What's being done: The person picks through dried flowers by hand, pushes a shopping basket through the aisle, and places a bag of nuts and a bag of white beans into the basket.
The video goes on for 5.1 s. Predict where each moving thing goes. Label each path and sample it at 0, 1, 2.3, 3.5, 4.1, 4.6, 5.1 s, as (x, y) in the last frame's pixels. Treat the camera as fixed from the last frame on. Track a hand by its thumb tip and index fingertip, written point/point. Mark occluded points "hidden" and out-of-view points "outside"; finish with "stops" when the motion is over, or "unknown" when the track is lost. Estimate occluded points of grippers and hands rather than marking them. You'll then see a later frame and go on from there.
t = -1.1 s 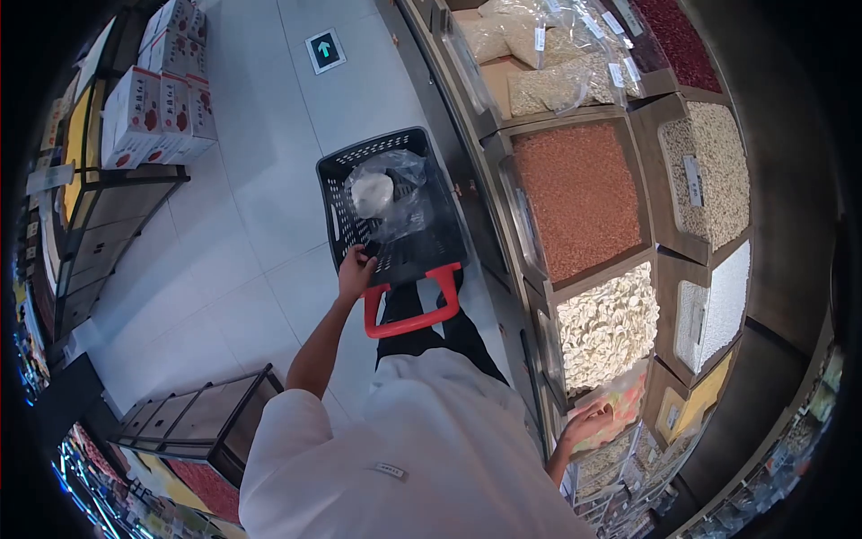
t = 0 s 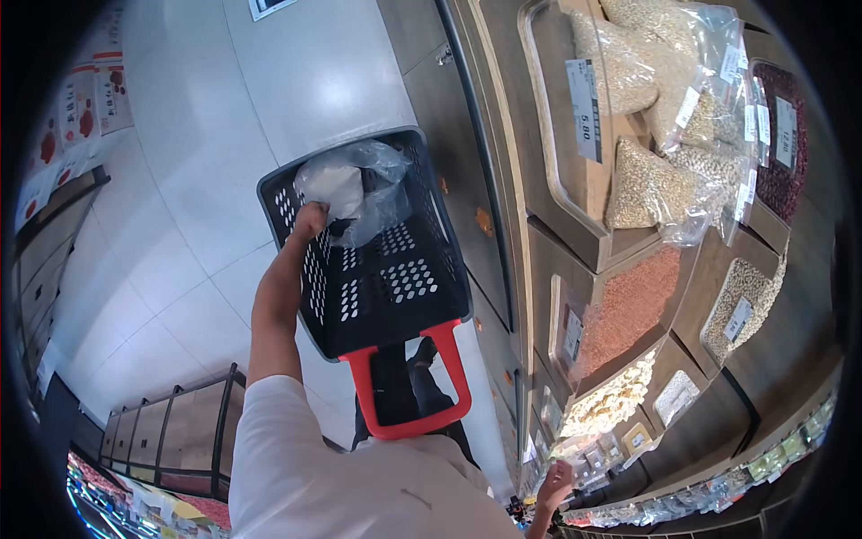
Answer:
clear plastic bag of white beans: (334, 190) outside (688, 473) (706, 385) (701, 392) (707, 424) (710, 429)
left hand: (327, 207)/(324, 213) outside (672, 497)/(685, 440) (708, 428)/(706, 406) (707, 420)/(706, 405) (704, 420)/(702, 409) (706, 431)/(703, 423)
right hand: (556, 466)/(558, 461) outside (724, 481)/(726, 475) (717, 373)/(718, 364) (707, 389)/(704, 383) (682, 450)/(688, 450) (693, 444)/(692, 445)

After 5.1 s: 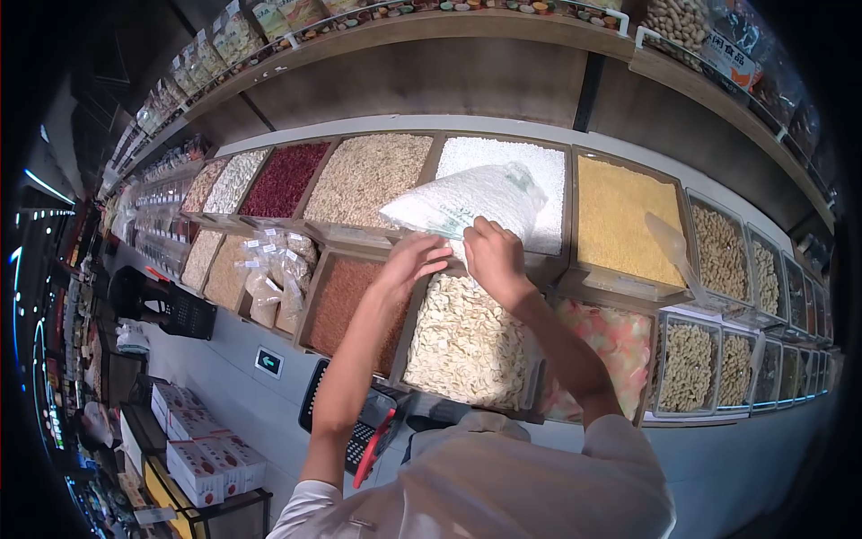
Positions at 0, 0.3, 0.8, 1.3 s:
left hand: (432, 233)/(439, 235) (406, 237)/(399, 218) (417, 198)/(418, 183) (414, 191)/(410, 185)
right hand: (468, 243)/(471, 244) (480, 222)/(481, 224) (509, 164)/(516, 161) (510, 198)/(519, 193)

